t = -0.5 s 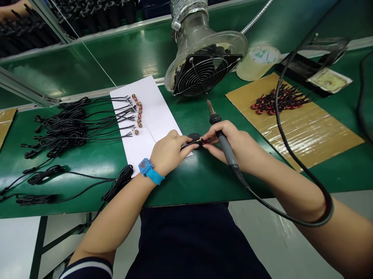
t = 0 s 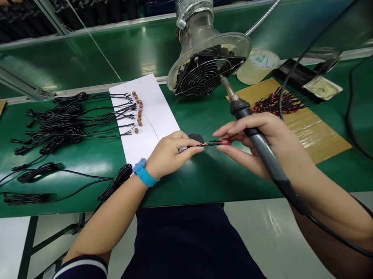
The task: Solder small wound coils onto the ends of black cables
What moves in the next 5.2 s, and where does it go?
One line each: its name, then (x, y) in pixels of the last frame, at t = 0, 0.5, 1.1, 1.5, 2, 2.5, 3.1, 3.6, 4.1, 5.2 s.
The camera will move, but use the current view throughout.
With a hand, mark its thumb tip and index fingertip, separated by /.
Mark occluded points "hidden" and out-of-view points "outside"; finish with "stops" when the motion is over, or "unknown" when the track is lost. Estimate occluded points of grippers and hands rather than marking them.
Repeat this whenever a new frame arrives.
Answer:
soldering iron: (256, 139) (252, 143) (247, 145) (240, 147) (236, 139) (234, 138) (243, 141) (237, 134) (215, 153) (300, 136)
bundled black cable: (118, 181) (118, 181) (120, 180) (120, 180) (120, 180) (119, 180) (117, 183) (84, 180) (48, 176) (52, 153)
small red wound coil: (225, 142) (223, 144) (220, 145) (217, 143) (214, 141) (211, 139) (211, 146) (213, 146) (188, 152) (138, 140)
left hand: (201, 149)/(203, 146) (202, 150)/(204, 145) (201, 149)/(204, 144) (200, 149)/(201, 145) (197, 146)/(198, 144) (197, 145)/(199, 143) (198, 147)/(200, 145) (132, 179)/(117, 165) (23, 193)/(20, 183) unknown
right hand: (221, 149)/(230, 134) (213, 147)/(223, 134) (212, 147)/(220, 135) (211, 148)/(213, 135) (205, 143)/(211, 130) (201, 144)/(209, 128) (209, 148)/(220, 130) (210, 151)/(224, 134) (172, 159)/(178, 141) (285, 138)/(270, 134)

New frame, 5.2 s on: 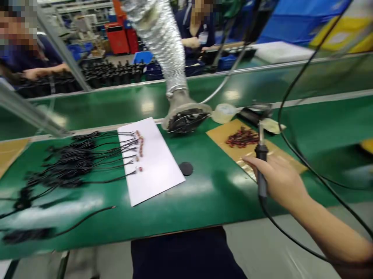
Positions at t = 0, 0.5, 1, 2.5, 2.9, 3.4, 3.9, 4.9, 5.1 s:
soldering iron: (262, 164) (257, 145) (262, 151) (208, 164) (208, 167) (209, 164) (210, 167) (220, 163) (216, 164)
bundled black cable: (24, 198) (78, 197) (116, 196) (120, 194) stops
small red wound coil: hidden hidden (251, 147) (191, 167) stops
thin silver solder wire: (139, 130) (139, 130) (139, 130) (127, 124) (126, 124) (121, 128) stops
right hand: (253, 166)/(243, 162) (251, 147)/(250, 148) (248, 150)/(251, 147) (196, 171)/(199, 163) (193, 171)/(198, 164) (193, 169)/(198, 168) (199, 171)/(201, 170) (206, 163)/(210, 158) (202, 168)/(205, 161)

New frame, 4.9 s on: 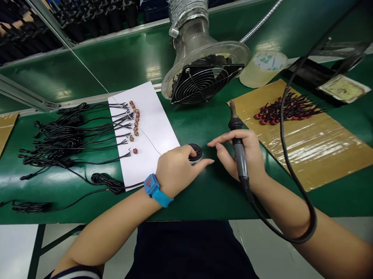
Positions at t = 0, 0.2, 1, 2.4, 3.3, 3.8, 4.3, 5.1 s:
soldering iron: (239, 149) (233, 149) (218, 160) (233, 163) (230, 169) (227, 160) (225, 156) (226, 162)
small red wound coil: (196, 151) (197, 151) (197, 152) (192, 158) (190, 151) (188, 154) (189, 152) (192, 153)
left hand: (211, 161)/(194, 158) (201, 156)/(195, 156) (192, 155)/(194, 159) (184, 158)/(188, 167) (188, 157)/(187, 155) (181, 155)/(187, 148) (186, 154)/(184, 138) (190, 157)/(193, 157)
right hand: (217, 147)/(224, 141) (210, 152)/(217, 144) (206, 160)/(199, 155) (202, 168)/(209, 166) (193, 158)/(214, 159) (191, 157)/(204, 147) (191, 157)/(210, 147) (195, 156)/(209, 153)

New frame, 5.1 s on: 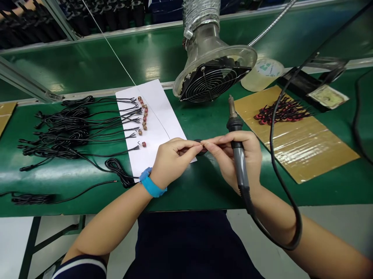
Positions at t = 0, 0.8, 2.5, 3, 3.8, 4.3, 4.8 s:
soldering iron: (238, 151) (242, 148) hidden (260, 172) (238, 155) (225, 154) (230, 153)
bundled black cable: (119, 172) (119, 169) (124, 166) (124, 166) stops
thin silver solder wire: (134, 84) (134, 84) (150, 91) (150, 92) (143, 91) stops

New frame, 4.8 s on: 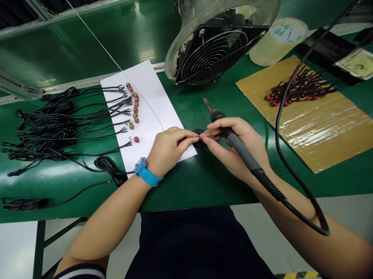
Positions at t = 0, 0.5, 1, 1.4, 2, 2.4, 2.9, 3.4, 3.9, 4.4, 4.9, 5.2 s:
soldering iron: (236, 144) (219, 142) (247, 149) (230, 147) (226, 142) (220, 142) (273, 177) (271, 192) (270, 192) (268, 191) (276, 194) (276, 189)
left hand: (197, 139)/(200, 139) (196, 137)/(199, 137) (197, 139)/(195, 136) (194, 136)/(192, 133) (196, 137)/(193, 134) (198, 135)/(193, 133) (197, 136)/(187, 132) (198, 137)/(188, 135) stops
right hand: (205, 140)/(209, 129) (206, 139)/(202, 135) (221, 139)/(219, 131) (211, 142)/(207, 141) (208, 140)/(206, 137) (206, 138)/(201, 137) (240, 160)/(255, 143) (236, 178)/(242, 164) (234, 178)/(243, 161) (233, 178)/(243, 162) (240, 182)/(251, 165) (239, 174)/(257, 160)

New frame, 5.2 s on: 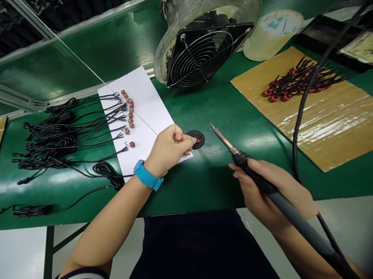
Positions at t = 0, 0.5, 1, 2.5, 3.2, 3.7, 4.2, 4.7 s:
soldering iron: (271, 192) (230, 160) (228, 152) (215, 142) (221, 142) (229, 145) (212, 149) (256, 193)
thin silver solder wire: (105, 84) (105, 75) (105, 75) (105, 75) (105, 75) (105, 75) (105, 75) (118, 88)
left hand: (194, 140)/(178, 139) (190, 140)/(173, 145) (189, 140)/(179, 149) (192, 147)/(197, 147) (187, 141)/(193, 146) (190, 139)/(193, 146) (189, 139)/(192, 148) (190, 138)/(196, 145)
right hand: (236, 176)/(248, 162) (208, 145)/(201, 142) (200, 145)/(203, 137) (203, 146)/(200, 144) (199, 142)/(203, 133) (202, 145)/(209, 136) (203, 149)/(194, 149) (226, 183)/(230, 164)

